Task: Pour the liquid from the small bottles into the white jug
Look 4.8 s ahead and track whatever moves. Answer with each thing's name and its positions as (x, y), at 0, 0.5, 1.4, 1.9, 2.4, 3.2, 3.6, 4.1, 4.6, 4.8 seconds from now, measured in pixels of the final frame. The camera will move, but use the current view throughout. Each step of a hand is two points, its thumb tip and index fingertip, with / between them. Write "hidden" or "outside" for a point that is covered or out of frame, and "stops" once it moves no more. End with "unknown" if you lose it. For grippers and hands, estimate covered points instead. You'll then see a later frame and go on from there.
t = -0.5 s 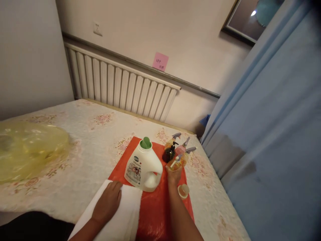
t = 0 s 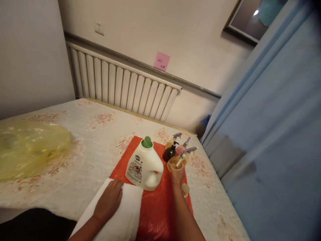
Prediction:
clear yellow spray bottle: (176, 165) (171, 178) (151, 240) (152, 230) (151, 230) (148, 229) (150, 219) (165, 165) (163, 146) (162, 145)
grey trigger spray head with tube: (183, 155) (181, 164) (170, 197) (162, 190) (145, 166) (158, 184) (119, 148) (115, 153) (114, 162) (114, 161)
left hand: (121, 188)/(124, 186) (137, 190)/(139, 185) (166, 227)/(162, 200) (165, 214)/(165, 197) (152, 190)/(155, 176) (156, 204)/(163, 193) (123, 168)/(129, 163) (116, 162)/(119, 160) (115, 168)/(120, 164) (115, 168)/(120, 164)

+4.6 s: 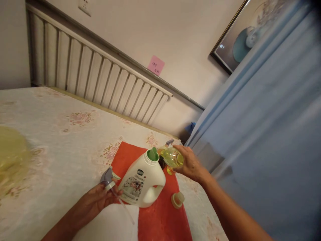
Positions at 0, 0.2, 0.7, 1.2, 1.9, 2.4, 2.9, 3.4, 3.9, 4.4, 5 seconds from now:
clear yellow spray bottle: (172, 157) (171, 157) (170, 155) (169, 155) (169, 154) (169, 153) (169, 151) (168, 150) (166, 148) stops
right hand: (174, 167)/(172, 147) (174, 165)/(170, 146) (173, 163)/(167, 145) (174, 162)/(166, 145) (176, 160)/(167, 144) (179, 158)/(168, 142) (181, 156)/(168, 141) (179, 154)/(167, 139) (176, 151)/(164, 138) stops

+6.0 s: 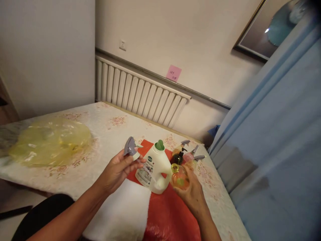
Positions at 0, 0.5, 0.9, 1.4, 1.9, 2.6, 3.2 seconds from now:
clear yellow spray bottle: (172, 168) (175, 198) (173, 199) (168, 198) (167, 199) (164, 200) (163, 201)
grey trigger spray head with tube: (132, 148) (152, 150) (168, 169) (165, 172) (164, 172) (160, 172) (159, 173)
left hand: (135, 156)/(136, 152) (153, 157)/(153, 151) (170, 180)/(168, 171) (167, 181)/(168, 172) (165, 182)/(168, 175) (161, 181)/(165, 175) (162, 183)/(163, 175)

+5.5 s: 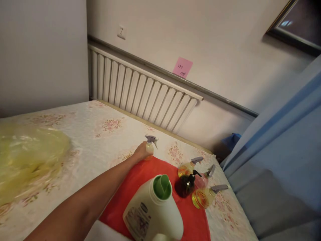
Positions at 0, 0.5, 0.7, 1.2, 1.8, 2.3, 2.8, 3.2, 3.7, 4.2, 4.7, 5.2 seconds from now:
dark green round pump bottle: (185, 185) (185, 185) (185, 185) (186, 182) (195, 195) outside outside outside outside outside (201, 204) (195, 197)
black pump head with white tube: (195, 175) (195, 175) (195, 175) (194, 172) (207, 178) outside hidden hidden hidden (102, 219) (106, 206) (106, 203)
left hand: (151, 153)/(149, 146) (146, 155)/(141, 145) (138, 166)/(136, 158) (119, 194)/(117, 186) (122, 230)/(124, 212) outside unknown

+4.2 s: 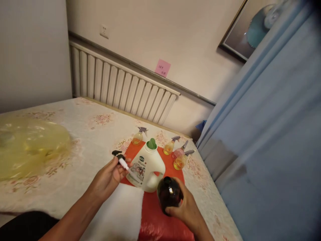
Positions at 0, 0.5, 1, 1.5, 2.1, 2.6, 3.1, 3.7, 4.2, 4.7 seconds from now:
dark green round pump bottle: (170, 195) (170, 149) (167, 146) (164, 143) (164, 141) (163, 140) (161, 138) (159, 136) (157, 136) (156, 136)
black pump head with white tube: (120, 158) (117, 163) stops
left hand: (120, 158)/(125, 157) (119, 165)/(121, 162) (118, 165)/(122, 162) stops
right hand: (168, 209)/(169, 179) (171, 159)/(173, 140) unknown

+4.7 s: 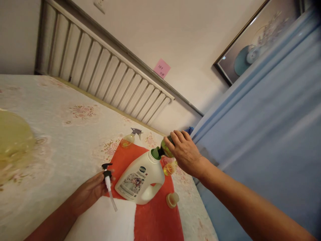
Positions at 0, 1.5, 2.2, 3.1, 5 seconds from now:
dark green round pump bottle: (169, 147) (175, 165) (174, 213) (159, 228) (125, 148)
black pump head with white tube: (107, 174) (113, 179) (160, 182) (155, 197) (129, 137)
left hand: (107, 174)/(113, 171) (117, 181)/(116, 177) (168, 186)/(160, 174) outside/(161, 205) (123, 151)/(115, 141)
right hand: (173, 148)/(165, 138) (173, 173)/(178, 155) (173, 224)/(177, 195) outside/(161, 201) (181, 190)/(179, 184)

